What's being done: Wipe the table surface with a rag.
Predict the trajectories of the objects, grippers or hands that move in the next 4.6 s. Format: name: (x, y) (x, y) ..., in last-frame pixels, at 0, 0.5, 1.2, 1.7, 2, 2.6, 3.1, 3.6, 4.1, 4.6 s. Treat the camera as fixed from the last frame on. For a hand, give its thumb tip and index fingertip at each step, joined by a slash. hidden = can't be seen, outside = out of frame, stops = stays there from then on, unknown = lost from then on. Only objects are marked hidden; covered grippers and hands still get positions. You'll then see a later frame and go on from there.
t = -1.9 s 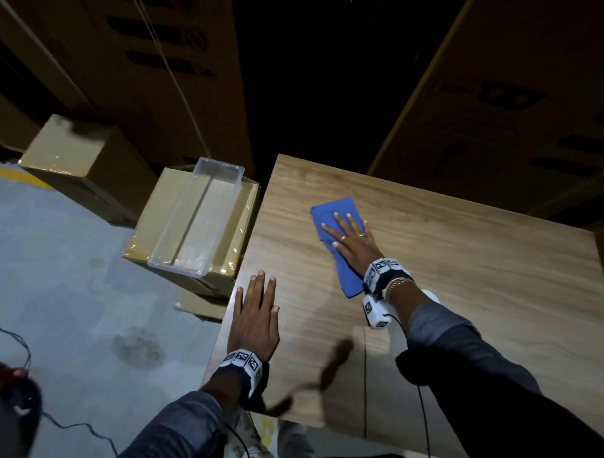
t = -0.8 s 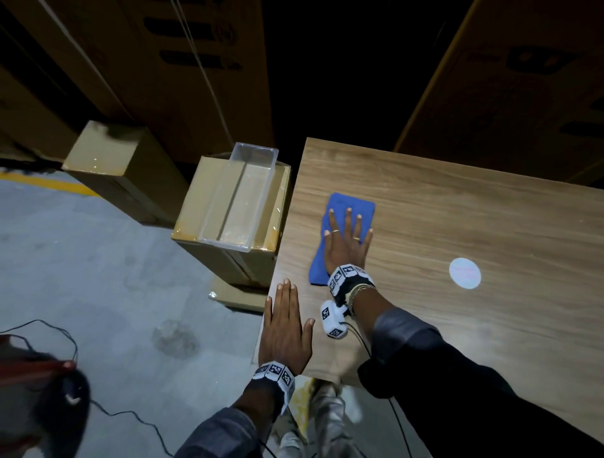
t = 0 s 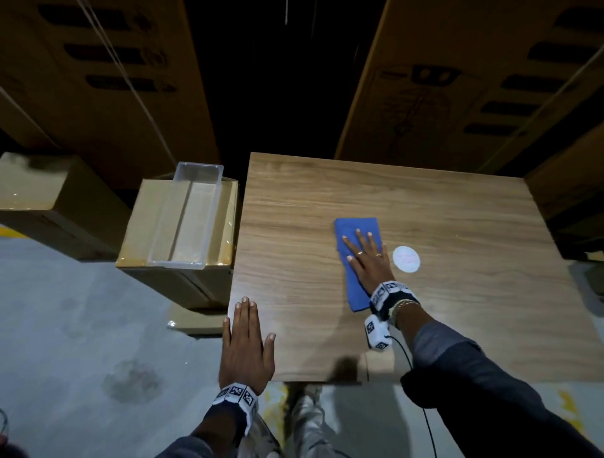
blue cloth rag: (359, 259) (371, 279) (255, 300) (309, 307) (379, 309) (333, 324) (240, 345) (307, 352) (412, 336) (502, 334)
left hand: (269, 334)/(251, 306) (268, 336)/(251, 307) (254, 374)/(248, 341) (252, 374)/(246, 342) (252, 374)/(246, 341) (241, 377)/(238, 345) (199, 370)/(193, 339) (240, 356)/(240, 326) (337, 341)/(328, 311) (349, 333)/(331, 308)
right hand: (351, 256)/(346, 237) (360, 274)/(374, 260) (246, 306)/(237, 281) (302, 316)/(290, 294) (368, 310)/(368, 288) (317, 327)/(332, 302) (236, 355)/(218, 332) (312, 363)/(290, 351) (407, 346)/(394, 321) (493, 337)/(493, 313)

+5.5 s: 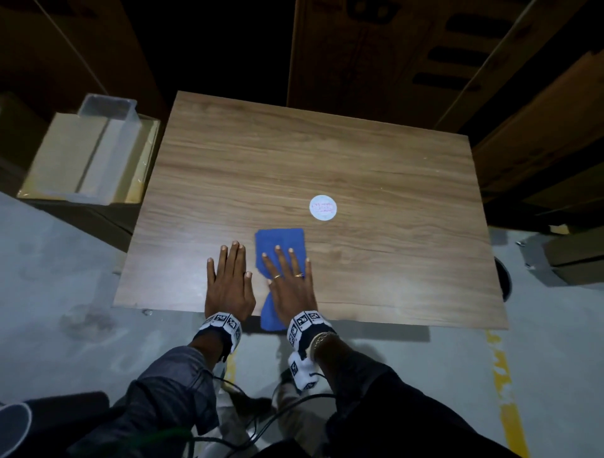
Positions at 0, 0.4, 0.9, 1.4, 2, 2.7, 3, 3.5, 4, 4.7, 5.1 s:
blue cloth rag: (280, 274) (333, 262) (402, 250) (392, 246) (309, 218) (370, 209) (407, 202) (370, 188) (298, 179) (388, 171) (403, 162)
left hand: (245, 274)/(240, 249) (245, 274)/(239, 249) (246, 275)/(239, 248) (251, 269)/(244, 245) (256, 245)/(250, 221) (263, 229)/(259, 207) (269, 218)/(267, 197) (271, 215)/(269, 192) (271, 216)/(269, 192) (294, 188)/(293, 170) (294, 187)/(294, 167)
right hand: (275, 283)/(269, 254) (331, 270)/(317, 251) (395, 252)/(393, 233) (377, 242)/(393, 229) (299, 223)/(297, 200) (367, 214)/(357, 196) (399, 204)/(402, 186) (359, 189)/(372, 172) (295, 185)/(284, 167) (385, 172)/(378, 158) (394, 163)/(404, 150)

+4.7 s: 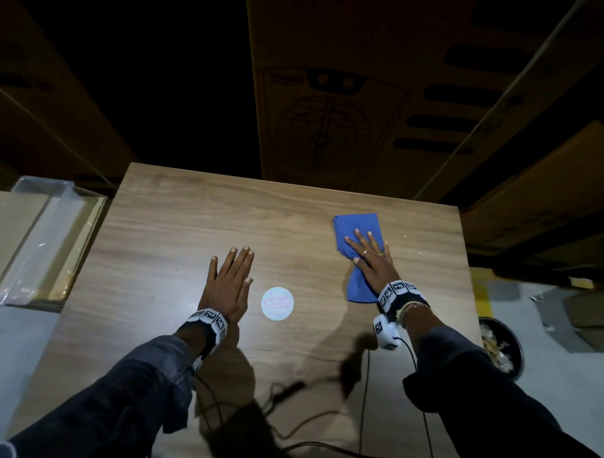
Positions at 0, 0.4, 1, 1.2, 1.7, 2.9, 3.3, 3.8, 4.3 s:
blue cloth rag: (360, 254) (380, 240) (265, 209) (249, 208) (317, 206) (312, 237) (356, 221) (444, 224) (424, 233)
left hand: (246, 277)/(249, 253) (247, 276)/(248, 251) (247, 278)/(250, 251) (247, 278)/(250, 254) (247, 277)/(251, 251) (267, 275)/(265, 250) (318, 277)/(313, 252) (333, 278)/(328, 253) (332, 278)/(327, 253)
right hand: (356, 255)/(349, 238) (370, 242)/(382, 225) (261, 213)/(254, 193) (249, 215)/(232, 200) (316, 211)/(302, 196) (312, 245)/(298, 223) (355, 226)/(343, 209) (439, 227)/(435, 211) (412, 238)/(423, 219)

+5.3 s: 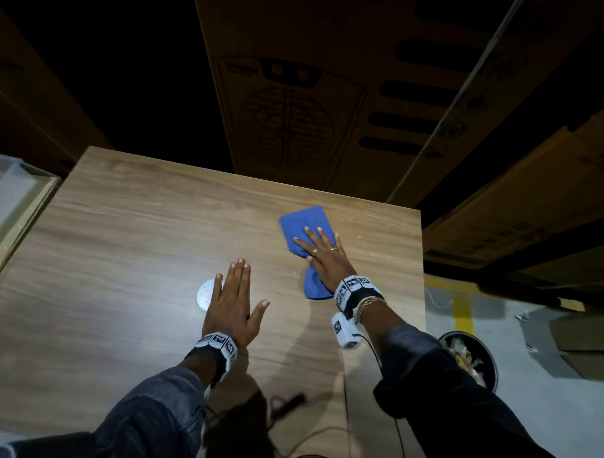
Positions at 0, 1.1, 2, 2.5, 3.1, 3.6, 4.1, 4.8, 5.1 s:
blue cloth rag: (312, 247) (340, 267) (361, 289) (404, 304) (295, 284) (342, 316) (408, 335) (309, 319) (284, 331)
left hand: (264, 300)/(245, 267) (233, 343)/(229, 309) (228, 348)/(225, 312) (228, 348)/(225, 312) (229, 347)/(226, 311) (229, 347)/(226, 312) (228, 347)/(225, 312) (226, 348)/(225, 314) (220, 359)/(220, 324)
right hand: (312, 256)/(297, 237) (323, 269)/(340, 250) (352, 295)/(351, 272) (388, 297)/(410, 288) (279, 291)/(291, 263) (338, 323)/(332, 297) (396, 335)/(406, 316) (298, 326)/(307, 297) (283, 341)/(274, 313)

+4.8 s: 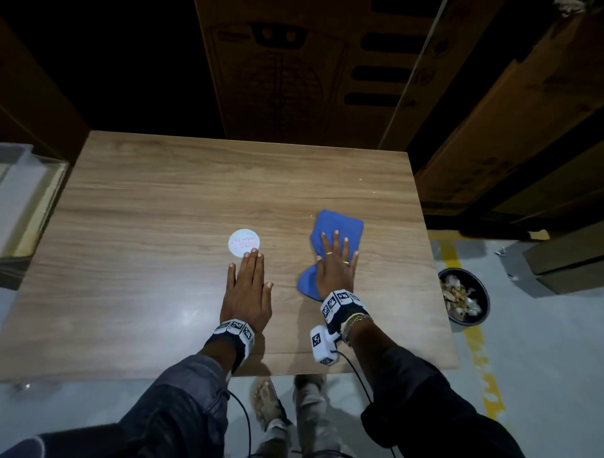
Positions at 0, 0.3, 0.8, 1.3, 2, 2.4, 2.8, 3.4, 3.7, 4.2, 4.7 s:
blue cloth rag: (331, 252) (312, 263) (390, 273) (411, 280) (299, 305) (363, 303) (426, 312) (322, 319) (306, 338) (421, 325) (425, 334)
left hand: (265, 284)/(258, 257) (262, 294)/(256, 266) (263, 307)/(255, 278) (267, 336)/(258, 305) (265, 351)/(253, 322) stops
right hand: (323, 260)/(326, 234) (312, 273)/(301, 250) (387, 279)/(380, 258) (398, 286)/(410, 266) (301, 315)/(285, 295) (367, 311)/(351, 291) (421, 320)/(417, 296) (317, 335)/(311, 302) (312, 350)/(291, 330) (421, 335)/(410, 310) (406, 338)/(423, 318)

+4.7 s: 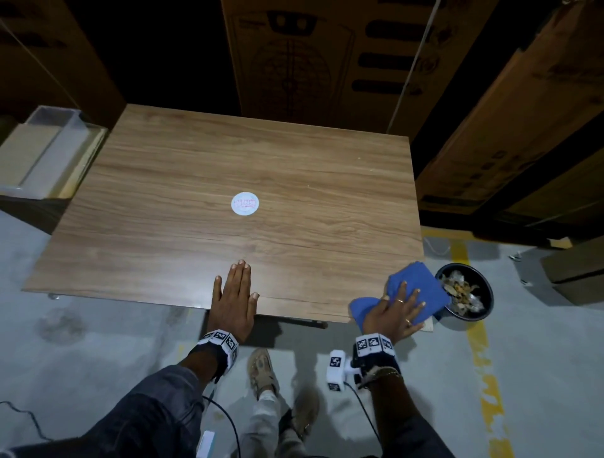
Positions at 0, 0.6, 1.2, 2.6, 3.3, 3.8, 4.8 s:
blue cloth rag: (403, 298) (299, 286) (297, 290) (270, 269) (123, 236) outside outside
left hand: (252, 294)/(245, 269) (259, 288)/(247, 267) (298, 279)/(281, 236) (253, 230)/(242, 221) (113, 241)/(108, 201) outside outside
right hand: (385, 301)/(403, 285) (287, 298)/(288, 269) (305, 277)/(318, 238) (285, 241)/(276, 198) (130, 236)/(114, 185) (8, 236)/(1, 160) outside

